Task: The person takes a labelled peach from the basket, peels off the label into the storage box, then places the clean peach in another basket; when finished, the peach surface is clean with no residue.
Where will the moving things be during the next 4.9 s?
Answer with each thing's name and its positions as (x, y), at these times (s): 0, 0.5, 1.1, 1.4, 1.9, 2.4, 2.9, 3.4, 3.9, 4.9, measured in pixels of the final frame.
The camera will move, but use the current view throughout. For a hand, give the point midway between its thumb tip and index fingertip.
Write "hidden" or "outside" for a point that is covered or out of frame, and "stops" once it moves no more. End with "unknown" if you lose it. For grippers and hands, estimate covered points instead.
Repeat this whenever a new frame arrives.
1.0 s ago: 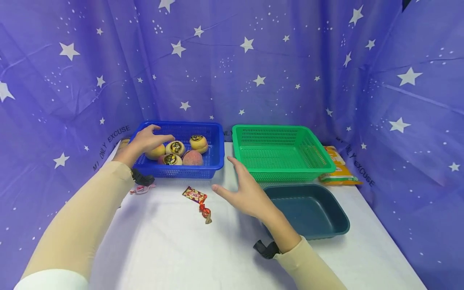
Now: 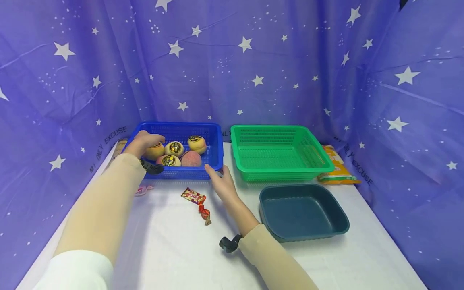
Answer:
yellow peach with red blush: (154, 150) (157, 150) (157, 150) (157, 144) (178, 145) (200, 176) (210, 216) (212, 237) (210, 238) (208, 238)
black and gold label: hidden hidden hidden (156, 137) (176, 139) (197, 172) (208, 212) (212, 233) stops
left hand: (166, 140) (166, 146) (167, 148) (169, 140) (193, 140) (213, 174) (223, 216) (226, 237) (224, 237) (221, 234)
right hand: (224, 165) (222, 163) (221, 164) (222, 164) (222, 165) (222, 165) (221, 166) (221, 165) (221, 172) (225, 224)

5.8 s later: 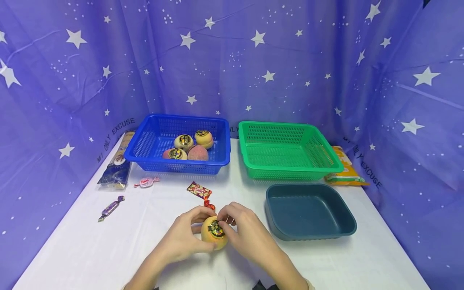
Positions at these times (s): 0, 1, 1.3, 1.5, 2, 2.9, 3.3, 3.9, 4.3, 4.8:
yellow peach with red blush: (215, 233) (216, 234) (216, 234) (215, 234) (215, 234) (216, 234) (215, 234) (216, 233) (231, 221) (258, 175)
black and gold label: (216, 230) (255, 208) (275, 198) (280, 200) (279, 206) (282, 209) stops
left hand: (227, 230) (227, 232) (227, 232) (227, 232) (227, 232) (228, 233) (228, 233) (228, 233) (242, 220) (267, 173)
right hand: (229, 224) (271, 205) (289, 195) (294, 197) (294, 203) (312, 185) (345, 159) stops

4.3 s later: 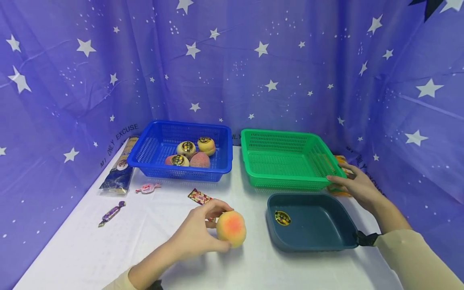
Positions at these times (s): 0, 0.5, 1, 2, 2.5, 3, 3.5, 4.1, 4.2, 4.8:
yellow peach with red blush: (231, 229) (258, 183) (267, 159) (268, 160) (262, 162) stops
left hand: (242, 228) (269, 180) (278, 157) (283, 158) (285, 157) (289, 162) (276, 162) (219, 148) (212, 149) (195, 159)
right hand: (346, 169) (346, 169) (345, 169) (346, 170) (346, 169) (346, 167) (322, 169) (270, 176) (260, 180) (235, 177)

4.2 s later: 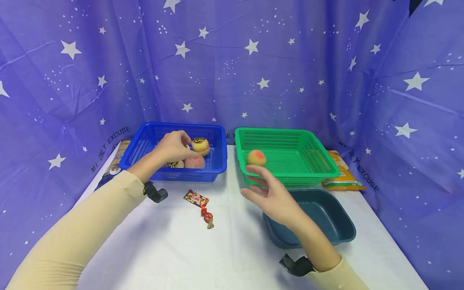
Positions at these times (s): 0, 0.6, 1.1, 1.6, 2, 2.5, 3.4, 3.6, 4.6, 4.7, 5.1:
pink and pale yellow peach: (174, 164) (174, 164) (172, 164) (171, 163) (172, 151) (205, 163) (221, 233) (220, 232) stops
black and gold label: (172, 164) (172, 164) (170, 164) (170, 164) (172, 145) (201, 158) (219, 233) (219, 232) (220, 229) stops
left hand: (205, 149) (189, 160) (188, 165) (185, 162) (190, 146) (219, 158) (235, 236) (236, 234) (231, 232) stops
right hand: (254, 179) (230, 177) (227, 169) (226, 169) (226, 169) (227, 170) (225, 169) (225, 170) (228, 198) (227, 206) (227, 222)

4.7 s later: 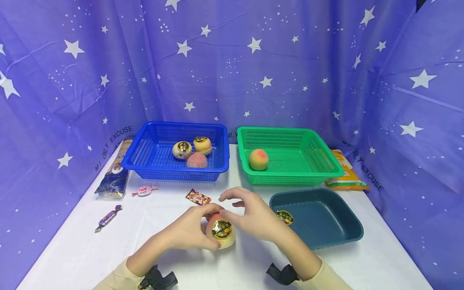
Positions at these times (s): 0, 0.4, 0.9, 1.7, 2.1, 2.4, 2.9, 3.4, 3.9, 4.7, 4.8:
black and gold label: (222, 229) (221, 228) (222, 230) (241, 236) (278, 227) (292, 222) (306, 215) (301, 218) stops
right hand: (230, 206) (229, 222) (227, 229) (250, 232) (287, 222) (304, 216) (317, 210) (321, 210) (327, 186) (342, 162) (342, 163)

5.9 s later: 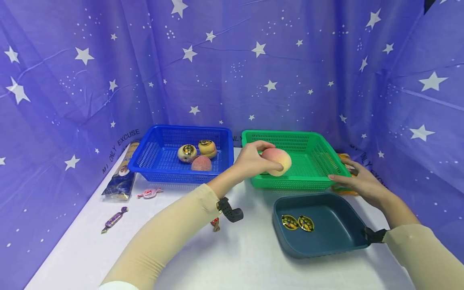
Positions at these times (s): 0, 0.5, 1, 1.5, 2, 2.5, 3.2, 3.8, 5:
left hand: (290, 158) (296, 156) (298, 159) (300, 163) (290, 164) (259, 156) (215, 144) (201, 147) (199, 148)
right hand: (347, 167) (347, 167) (349, 167) (348, 167) (341, 167) (304, 175) (257, 187) (234, 180) (235, 164)

